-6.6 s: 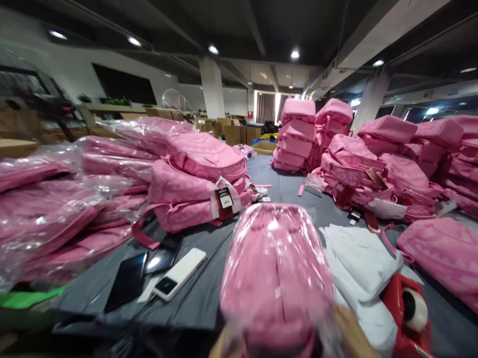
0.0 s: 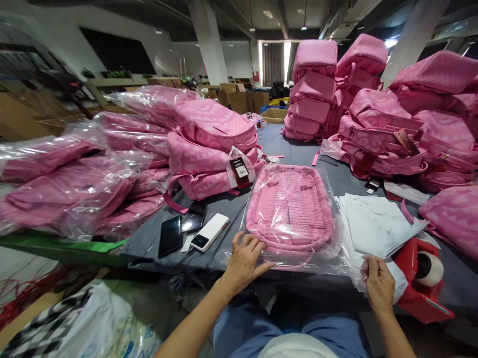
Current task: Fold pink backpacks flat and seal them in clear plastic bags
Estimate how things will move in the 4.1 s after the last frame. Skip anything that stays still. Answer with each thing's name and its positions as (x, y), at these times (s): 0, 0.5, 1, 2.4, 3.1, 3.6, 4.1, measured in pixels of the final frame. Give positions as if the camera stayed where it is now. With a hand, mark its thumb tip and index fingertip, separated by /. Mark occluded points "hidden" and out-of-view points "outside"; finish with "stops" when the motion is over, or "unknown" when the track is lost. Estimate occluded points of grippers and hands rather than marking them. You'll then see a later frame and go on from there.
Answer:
clear plastic bag: (293, 224) (293, 222) (285, 218) (288, 215) (289, 215) (290, 216) hidden
left hand: (273, 262)/(265, 252) (270, 239)/(266, 244) (272, 241)/(265, 246) (271, 239)/(264, 245) (264, 243)/(264, 241) (259, 236)/(257, 237) unknown
right hand: (370, 254)/(363, 258) (362, 248)/(359, 251) (463, 310)/(456, 315) (303, 241)/(306, 241) (301, 251)/(306, 242) unknown

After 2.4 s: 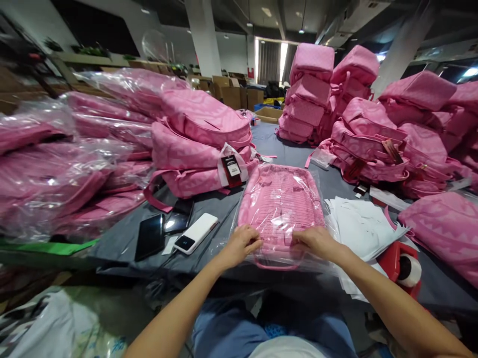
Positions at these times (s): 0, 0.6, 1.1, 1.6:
left hand: (262, 241)/(255, 247) (255, 246)/(255, 243) (250, 238)/(248, 239) unknown
right hand: (295, 244)/(297, 243) (292, 253)/(297, 245) unknown

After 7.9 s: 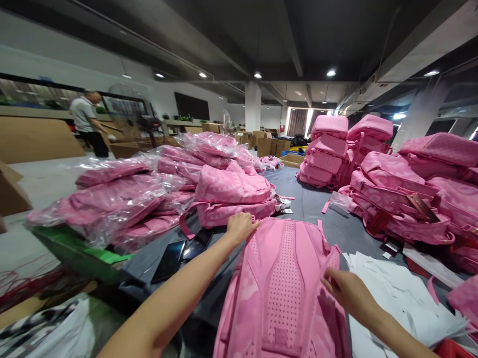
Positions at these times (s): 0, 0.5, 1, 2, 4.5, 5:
pink backpack: (285, 288) (284, 270) (278, 267) (287, 280) hidden (288, 259)
right hand: (319, 283)/(321, 292) (237, 237)/(237, 242) (241, 234)/(240, 231) (316, 268)/(315, 274) (286, 235)/(300, 232) (297, 241)/(300, 233)

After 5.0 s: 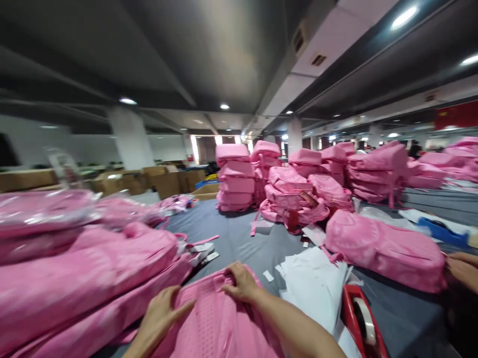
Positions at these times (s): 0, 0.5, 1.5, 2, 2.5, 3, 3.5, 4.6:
pink backpack: (217, 323) outside outside (227, 352) (220, 357) outside outside outside
left hand: (188, 299)/(183, 291) (185, 343)/(191, 318) (230, 320)/(215, 296) (231, 314)/(224, 293) (231, 315)/(226, 292) (216, 298)/(213, 290) outside outside/(229, 355)
right hand: (224, 290)/(224, 278) (240, 302)/(231, 294) (237, 274)/(232, 273) (230, 277)/(226, 273) (175, 316)/(161, 309) (185, 338)/(175, 334) (214, 341)/(206, 329) outside

